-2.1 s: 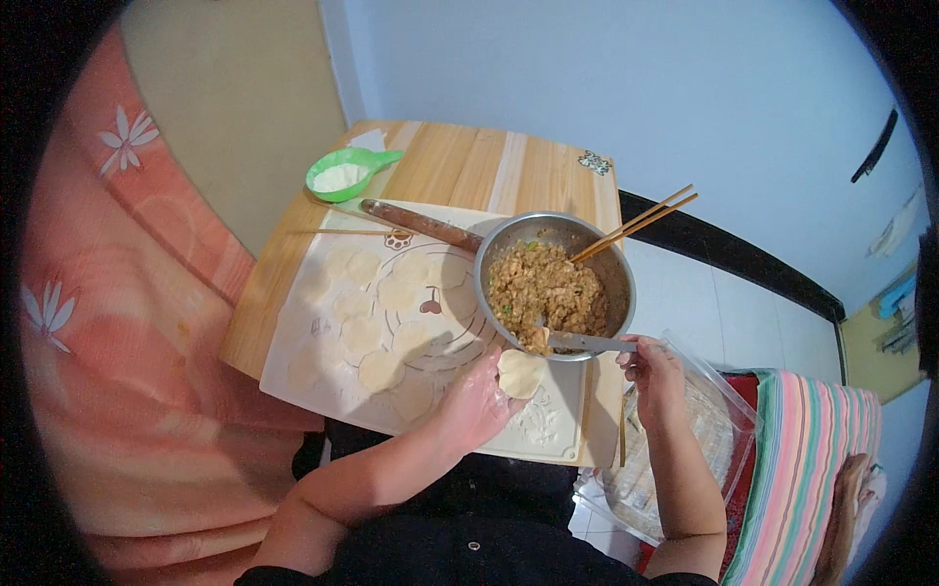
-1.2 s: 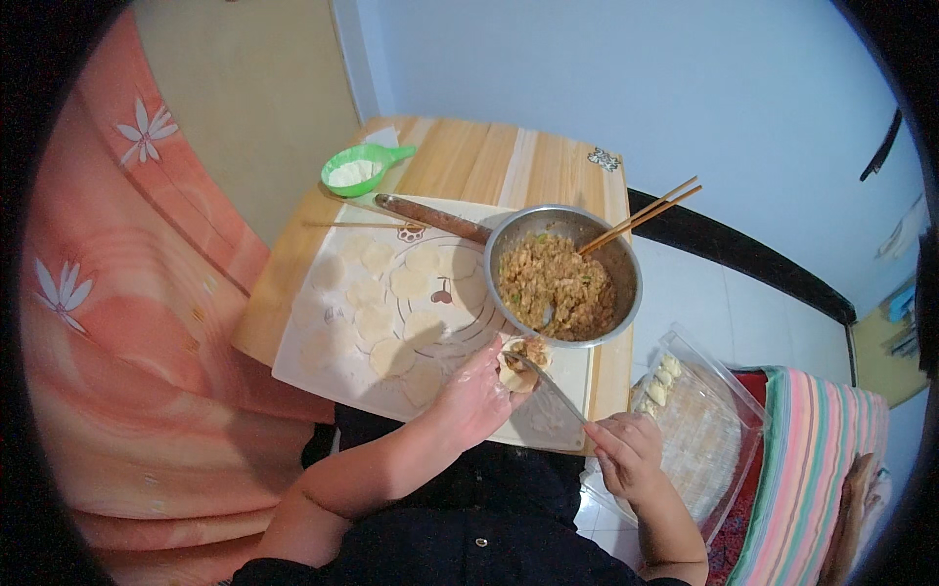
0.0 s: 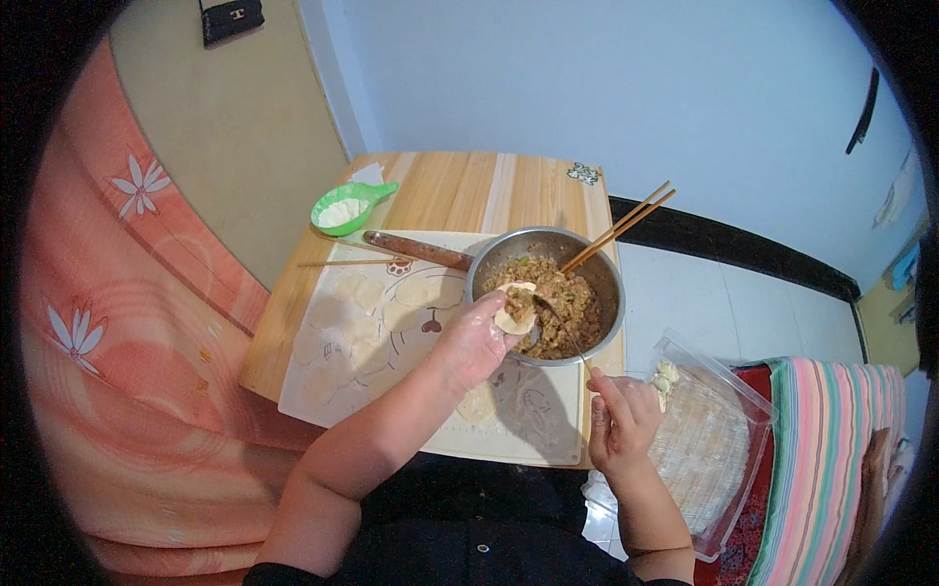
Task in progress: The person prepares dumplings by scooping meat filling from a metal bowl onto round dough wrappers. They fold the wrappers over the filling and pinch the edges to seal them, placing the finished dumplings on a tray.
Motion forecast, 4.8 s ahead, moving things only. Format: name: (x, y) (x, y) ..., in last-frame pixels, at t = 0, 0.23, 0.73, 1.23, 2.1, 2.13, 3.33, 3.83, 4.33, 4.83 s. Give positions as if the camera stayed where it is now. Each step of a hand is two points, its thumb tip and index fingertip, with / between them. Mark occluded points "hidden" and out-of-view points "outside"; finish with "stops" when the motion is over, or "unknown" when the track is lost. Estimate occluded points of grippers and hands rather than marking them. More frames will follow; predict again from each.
flat metal filling spatula: (571, 341) (574, 339) (569, 341) (592, 334) (575, 347) (575, 347) (593, 314) (552, 340) (573, 348) (596, 330)
round dough wrapper: (515, 308) (518, 309) (517, 311) (509, 305) (460, 341) (462, 343) (483, 382) (478, 379) (487, 376) (494, 339)
left hand: (502, 293)/(518, 286) (501, 293)/(518, 287) (501, 293)/(518, 288) (490, 287)/(511, 284) (435, 328)/(460, 320) (435, 331)/(459, 323) (457, 364)/(485, 360) (452, 362)/(479, 359) (462, 360)/(485, 355) (469, 323)/(498, 319)
right hand: (598, 394)/(597, 372) (594, 386)/(596, 360) (590, 383)/(591, 362) (625, 386)/(620, 368) (613, 342)/(599, 343) (615, 340)/(601, 341) (638, 330)/(627, 324) (580, 349)/(576, 342) (623, 343)/(605, 344) (647, 337)/(629, 332)

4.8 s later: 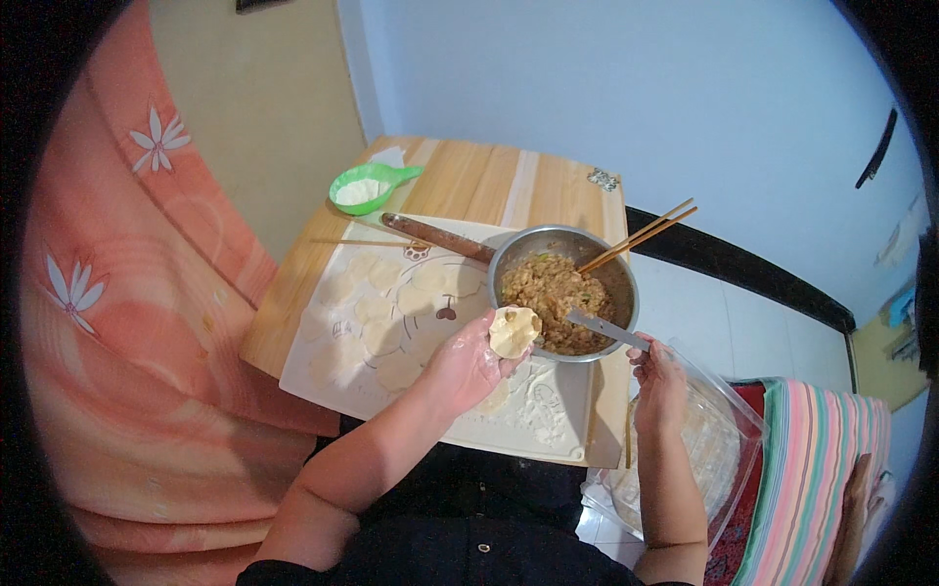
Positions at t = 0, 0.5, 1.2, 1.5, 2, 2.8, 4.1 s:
flat metal filling spatula: (610, 331) (561, 361) (577, 358) (565, 366) (598, 342) (559, 330) (607, 332)
round dough wrapper: (514, 331) (526, 324) (520, 328) (522, 332) (499, 339) (479, 337) (494, 344)
left hand: (491, 312)/(519, 311) (501, 302)/(529, 300) (493, 307)/(521, 308) (494, 309)/(524, 309) (474, 319)/(504, 319) (453, 318)/(483, 315) (465, 323)/(495, 321)
right hand: (658, 342)/(641, 336) (591, 415)/(588, 393) (599, 421)/(598, 400) (595, 427)/(592, 407) (655, 377)/(641, 361) (587, 344)/(581, 336) (653, 345)/(639, 337)

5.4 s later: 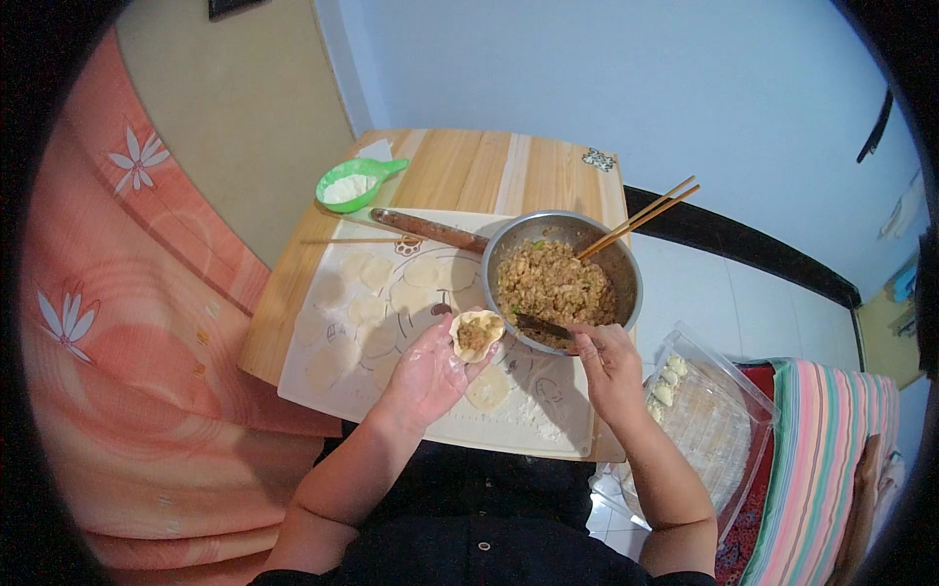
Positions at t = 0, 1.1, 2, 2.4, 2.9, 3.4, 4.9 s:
flat metal filling spatula: (550, 327) (560, 328) (555, 373) (567, 369) (578, 328) (581, 340) (581, 340)
round dough wrapper: (475, 335) (479, 343) (487, 354) (493, 358) (486, 358) (506, 379) (492, 418)
left hand: (447, 319)/(468, 309) (456, 331)/(475, 321) (460, 338)/(488, 326) (466, 339)/(496, 329) (454, 339)/(487, 330) (466, 360)/(510, 355) (496, 436)/(506, 391)
right hand: (583, 340)/(576, 331) (604, 339)/(587, 331) (624, 396)/(608, 378) (636, 391)/(619, 373) (599, 360)/(596, 334) (525, 425)/(507, 411) (510, 444)/(527, 407)

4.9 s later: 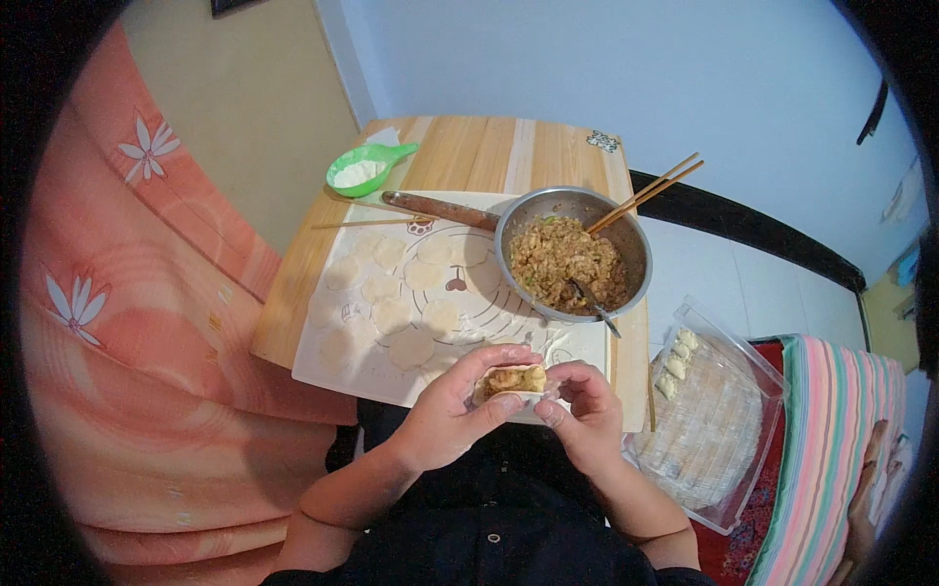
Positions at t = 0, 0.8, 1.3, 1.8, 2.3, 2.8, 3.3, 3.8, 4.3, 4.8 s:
flat metal filling spatula: (596, 308) (596, 308) (596, 308) (596, 308) (593, 287) (612, 310) (604, 305) (638, 288) (613, 283) (612, 283)
round dough wrapper: (514, 382) (532, 380) (550, 349) (512, 349) (511, 333) (521, 318) (526, 297) (542, 283) stops
left hand: (519, 400)/(528, 355) (519, 365)/(529, 325) (528, 317)/(554, 300) (499, 329)/(528, 324) (489, 317)/(518, 307) (498, 294)/(526, 285) (508, 274)/(538, 268) (526, 264)/(545, 253) (530, 258)/(550, 248) (527, 258)/(548, 246)
right hand: (532, 409)/(548, 372) (540, 404)/(543, 388) (555, 374)/(562, 363) (605, 352)/(623, 323) (616, 284)/(614, 285) (685, 316)/(668, 319) (664, 312)/(646, 312) (678, 299)/(663, 299) (667, 303)/(647, 300) (670, 308)/(651, 304)

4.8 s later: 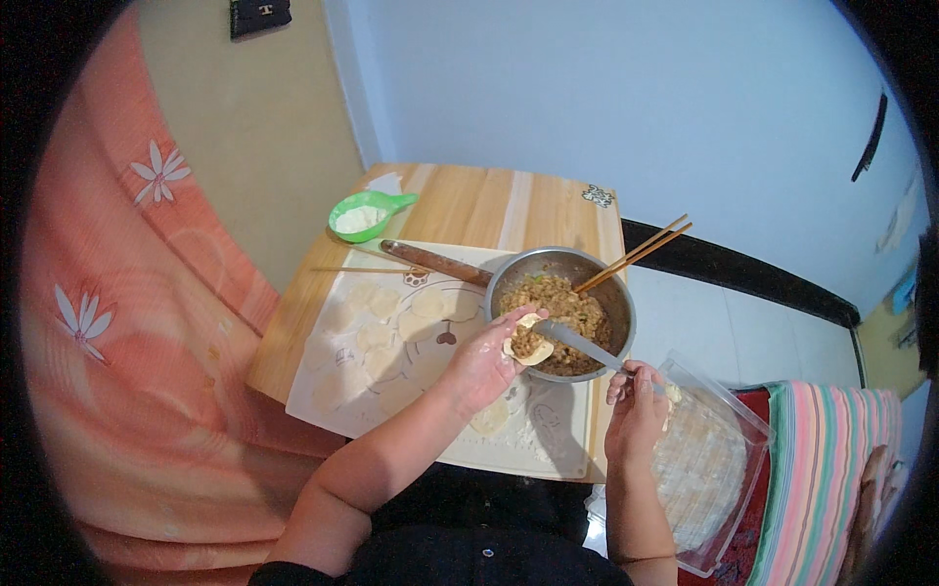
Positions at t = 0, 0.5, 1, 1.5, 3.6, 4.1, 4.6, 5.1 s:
flat metal filling spatula: (590, 349) (570, 372) (574, 373) stops
round dough wrapper: (528, 340) (528, 355) (525, 362) (496, 381) (485, 466) (488, 475) stops
left hand: (513, 319)/(534, 307) (508, 322)/(538, 327) (510, 325)/(541, 335) (475, 356)/(509, 353) (475, 482)/(485, 443) unknown
right hand: (648, 368)/(630, 364) (644, 368)/(624, 370) (653, 362)/(631, 365) (626, 377)/(651, 354) (504, 481)/(513, 456) (509, 483)/(517, 465) (512, 482)/(515, 470) (514, 482)/(515, 472)

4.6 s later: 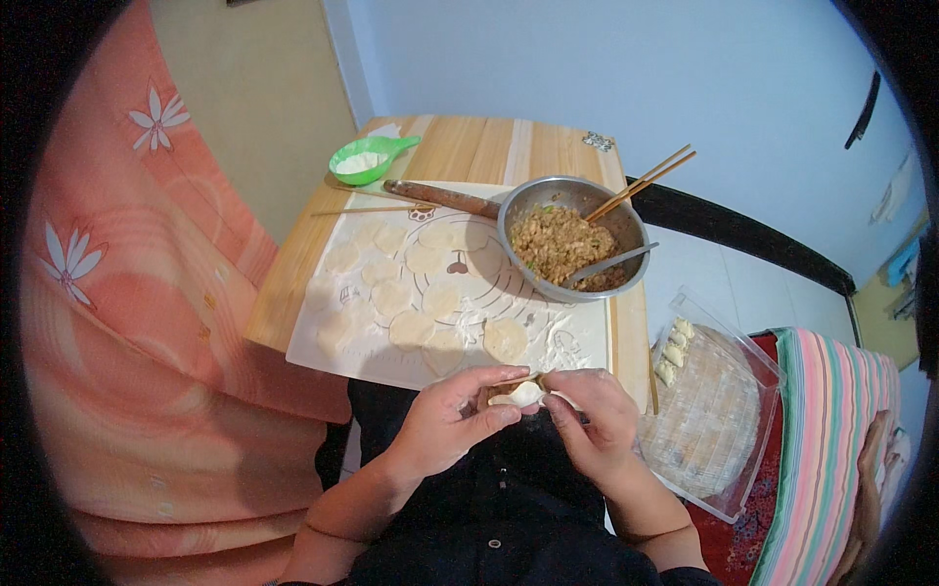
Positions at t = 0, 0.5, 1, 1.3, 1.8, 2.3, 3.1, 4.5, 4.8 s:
round dough wrapper: (521, 394) (518, 393) (519, 398) (513, 399) (514, 400) (514, 402) (524, 396) (532, 389) (528, 377)
left hand: (512, 410)/(522, 371) (512, 410)/(520, 370) (517, 419)/(523, 378) (512, 421)/(518, 380) (517, 418)/(526, 378) (523, 418)/(526, 378) (528, 417)/(536, 363) (527, 396)/(544, 382) (516, 377)/(536, 363)
right hand: (546, 401)/(551, 381) (548, 400)/(550, 385) (547, 405)/(548, 383) (546, 405)/(549, 391) (547, 408)/(548, 384) (550, 409)/(547, 384) (556, 401)/(555, 385) (550, 379)/(550, 357) (581, 363)/(574, 373)

